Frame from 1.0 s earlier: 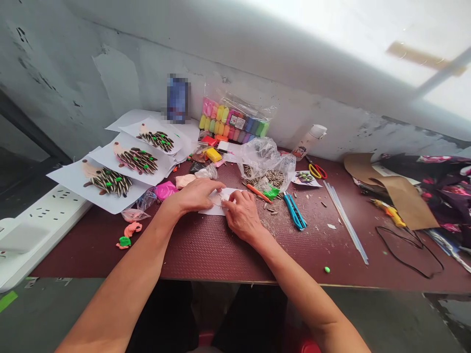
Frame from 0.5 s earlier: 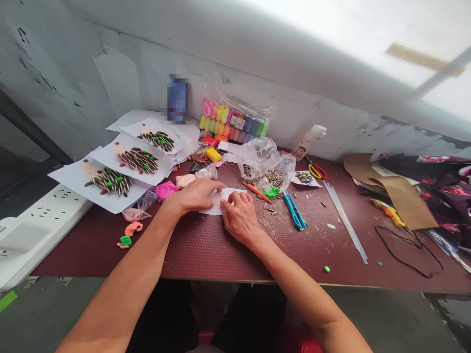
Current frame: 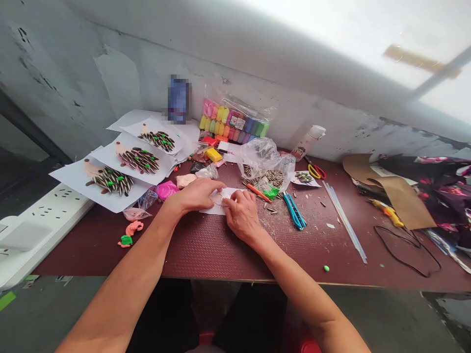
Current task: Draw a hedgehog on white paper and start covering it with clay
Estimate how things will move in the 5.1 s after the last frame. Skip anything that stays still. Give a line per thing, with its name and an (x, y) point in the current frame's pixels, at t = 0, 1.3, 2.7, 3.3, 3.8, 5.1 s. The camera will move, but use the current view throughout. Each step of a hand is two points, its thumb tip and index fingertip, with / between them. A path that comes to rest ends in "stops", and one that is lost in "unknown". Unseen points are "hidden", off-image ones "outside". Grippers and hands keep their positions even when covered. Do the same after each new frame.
right hand: (226, 206)/(224, 204) (222, 209)/(223, 207) (225, 208)/(223, 206) (222, 211)/(218, 209) (233, 200)/(223, 194) (230, 201)/(221, 198)

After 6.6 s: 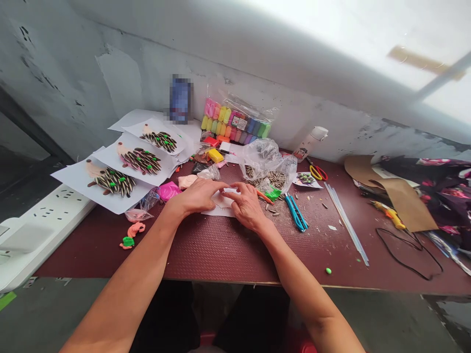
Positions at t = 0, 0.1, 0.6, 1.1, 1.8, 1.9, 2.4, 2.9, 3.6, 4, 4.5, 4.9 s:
right hand: (233, 200)/(221, 194) (235, 200)/(222, 194) (233, 203)/(222, 198) (234, 206)/(223, 202) (236, 209)/(224, 208) (234, 212)/(222, 210) (229, 213)/(216, 210) (229, 211)/(218, 210) (230, 214)/(221, 209) (232, 213)/(222, 210) (234, 210)/(228, 208) (235, 210)/(226, 209)

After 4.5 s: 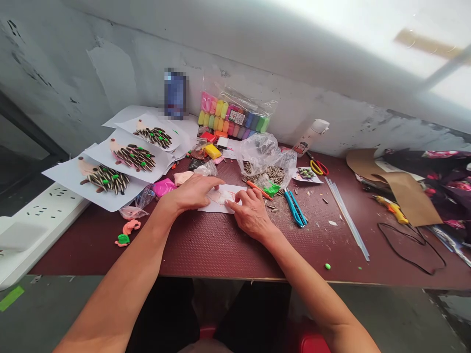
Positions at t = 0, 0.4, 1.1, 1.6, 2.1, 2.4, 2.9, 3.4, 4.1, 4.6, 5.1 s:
right hand: (232, 206)/(226, 205) (233, 207)/(224, 205) (237, 202)/(230, 199) (237, 204)/(230, 201) (246, 200)/(231, 199) (237, 203)/(225, 198) (239, 202)/(228, 198) (236, 200)/(227, 196) (240, 198)/(230, 196) (237, 204)/(223, 203) (239, 203)/(229, 201)

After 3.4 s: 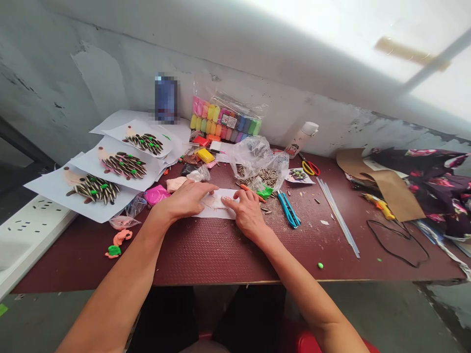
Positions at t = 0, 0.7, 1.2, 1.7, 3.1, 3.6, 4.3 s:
right hand: (230, 204)/(221, 200) (234, 202)/(224, 199) (231, 208)/(217, 207) (233, 206)/(223, 205) (232, 205)/(224, 200) (242, 199)/(227, 195) (232, 204)/(222, 199)

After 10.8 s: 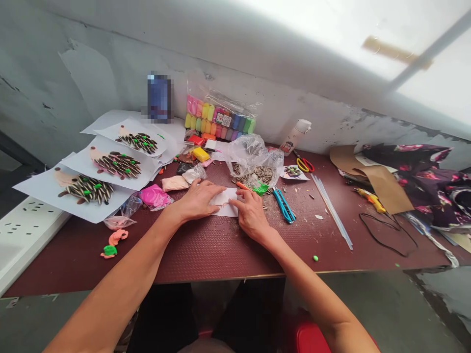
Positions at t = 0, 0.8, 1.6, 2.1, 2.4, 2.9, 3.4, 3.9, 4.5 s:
right hand: (239, 206)/(227, 202) (239, 202)/(228, 197) (235, 203)/(222, 201) (230, 208)/(220, 205) (235, 205)/(222, 204) (226, 209)/(215, 207) (229, 209)/(218, 205) (235, 206)/(223, 204) (239, 205)/(225, 203)

